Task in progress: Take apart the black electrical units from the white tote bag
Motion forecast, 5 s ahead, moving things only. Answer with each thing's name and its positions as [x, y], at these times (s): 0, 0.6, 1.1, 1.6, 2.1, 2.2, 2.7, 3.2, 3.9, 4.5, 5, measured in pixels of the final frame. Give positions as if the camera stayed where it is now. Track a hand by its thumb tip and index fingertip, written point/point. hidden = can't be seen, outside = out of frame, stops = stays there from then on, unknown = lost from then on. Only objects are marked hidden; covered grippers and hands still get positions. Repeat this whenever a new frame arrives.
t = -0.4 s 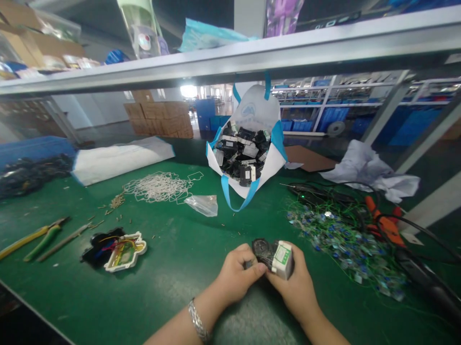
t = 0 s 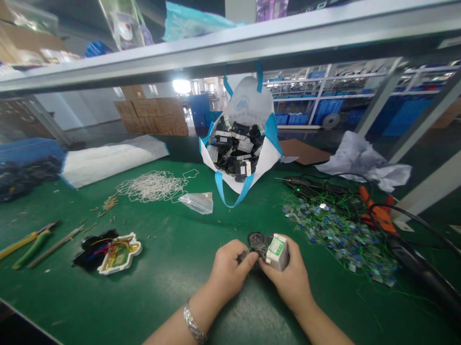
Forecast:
black electrical unit with white cover: [269, 249] [272, 248] [270, 249] [269, 250] [268, 250] [268, 250] [266, 253] [268, 252] [270, 254] [276, 262] [271, 262]
left hand: [254, 251]/[251, 262] [253, 246]/[251, 254] [249, 254]/[248, 253] [248, 244]/[246, 250] [251, 252]/[248, 259] [252, 254]/[249, 263] [254, 255]/[250, 271] [258, 258]/[252, 272] [257, 262]/[248, 275] [252, 275]/[242, 285] [241, 259]/[237, 275]
right hand: [264, 254]/[277, 237] [267, 253]/[280, 236] [264, 254]/[277, 237] [265, 255]/[277, 237] [265, 255]/[276, 237] [264, 256]/[276, 237] [262, 262]/[272, 239] [264, 261]/[273, 237] [269, 259]/[274, 236] [283, 264]/[273, 238] [275, 264]/[270, 238]

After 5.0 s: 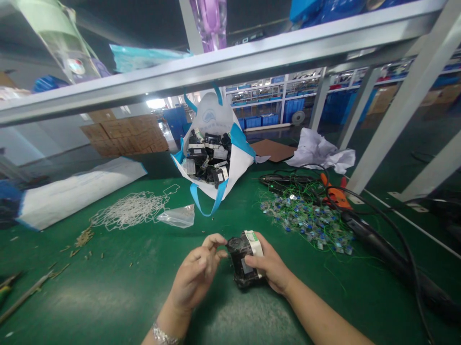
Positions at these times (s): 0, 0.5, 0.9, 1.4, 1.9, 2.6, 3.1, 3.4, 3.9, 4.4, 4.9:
black electrical unit with white cover: [246, 258] [236, 258] [231, 258] [257, 242] [253, 244] [263, 238] [263, 238] [265, 239] [254, 251] [260, 259] [247, 252]
left hand: [211, 261]/[210, 276] [222, 257]/[216, 275] [203, 245]/[195, 272] [156, 278]/[153, 310] [264, 205]/[267, 204] [227, 256]/[225, 257] [263, 194]/[246, 171] [247, 247]/[234, 230] [258, 272]/[244, 243] [257, 278]/[249, 252] [252, 267]/[243, 255]
right hand: [247, 258]/[245, 236] [232, 264]/[239, 239] [229, 272]/[237, 244] [248, 245]/[258, 228] [246, 250]/[256, 230] [263, 231]/[268, 225] [262, 232]/[268, 225] [266, 231]/[265, 225] [269, 255]/[251, 228] [276, 271]/[252, 227] [250, 270]/[246, 233]

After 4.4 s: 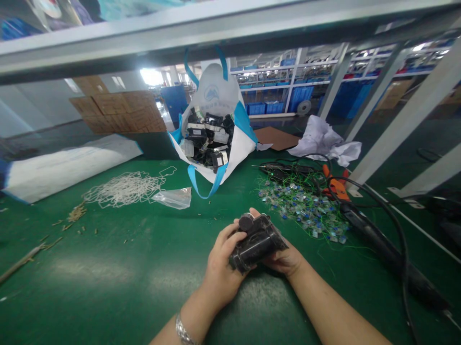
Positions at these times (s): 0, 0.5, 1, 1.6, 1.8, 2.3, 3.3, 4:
black electrical unit with white cover: [257, 242] [244, 236] [234, 230] [232, 231] [236, 236] [234, 232] [233, 226] [233, 227]
thin white rubber gasket: hidden hidden [237, 216] [248, 216] [251, 215] [259, 215] [251, 224] [255, 233]
left hand: [253, 260]/[246, 235] [248, 250]/[240, 238] [233, 241]/[225, 225] [231, 242]/[229, 219] [239, 251]/[237, 228] [231, 244]/[227, 226] [241, 248]/[236, 252] [233, 253]/[223, 245]
right hand: [274, 255]/[251, 211] [246, 253]/[244, 217] [251, 239]/[252, 213] [259, 221]/[256, 212] [249, 230]/[250, 226] [274, 212]/[275, 217] [256, 224]/[260, 229] [255, 230]/[256, 234]

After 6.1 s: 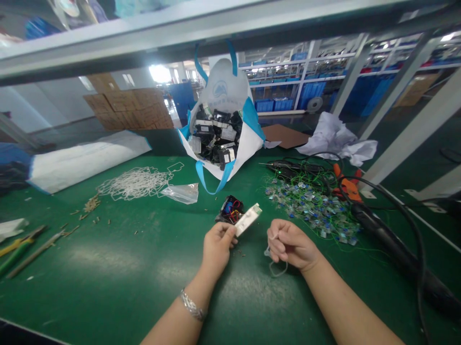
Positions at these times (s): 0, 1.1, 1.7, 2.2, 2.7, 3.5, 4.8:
black electrical unit with white cover: [238, 215] [248, 226] [244, 228] [163, 222] [103, 218] stops
thin white rubber gasket: [275, 259] [157, 176] hidden hidden hidden hidden hidden
handful of small screws: [238, 255] [238, 255] [238, 255] [238, 255] [238, 255] [238, 255] [202, 305]
left hand: [235, 227]/[235, 231] [161, 175]/[158, 171] [225, 211]/[227, 216] unknown
right hand: [277, 233]/[274, 236] [286, 210]/[282, 210] [291, 208]/[286, 209] [267, 214]/[269, 221] [265, 213]/[267, 221] [264, 214]/[267, 221] [206, 262]/[208, 259]

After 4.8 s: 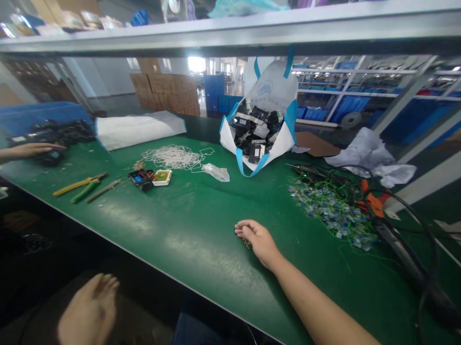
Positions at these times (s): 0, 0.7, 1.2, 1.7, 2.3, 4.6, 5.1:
black electrical unit with white cover: hidden hidden hidden hidden hidden [269, 144] [275, 217]
handful of small screws: [248, 243] [205, 313] [192, 330] [203, 192] [214, 174] hidden hidden
right hand: [242, 225]/[238, 226] [208, 295]/[202, 302] [257, 223]/[255, 226] [259, 224]/[255, 228] [259, 225]/[256, 231] unknown

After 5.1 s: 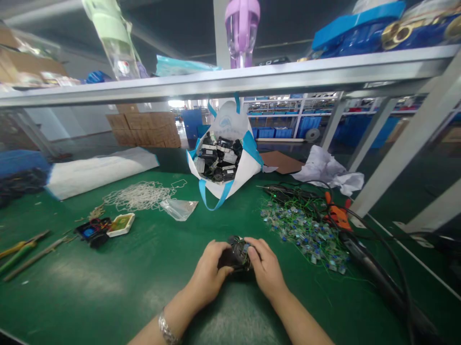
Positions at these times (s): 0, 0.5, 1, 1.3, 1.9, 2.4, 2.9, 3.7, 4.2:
black electrical unit with white cover: [238, 254] [234, 256] [235, 254] [234, 257] [237, 257] [236, 254] [217, 250] stops
small blue seal with green wire: [250, 249] [254, 248] [254, 243] [254, 246] [259, 244] [264, 232] hidden hidden hidden
left hand: [226, 267]/[232, 249] [235, 272]/[227, 261] [236, 272]/[228, 260] [236, 273]/[228, 261] [237, 271]/[230, 262] [236, 269]/[227, 260] [220, 249]/[215, 243] [215, 239]/[220, 236] [217, 243]/[222, 239]
right hand: [251, 247]/[244, 240] [249, 248]/[249, 249] [250, 242]/[250, 246] [247, 245]/[248, 247] [253, 241]/[253, 241] [263, 227]/[264, 227] unknown

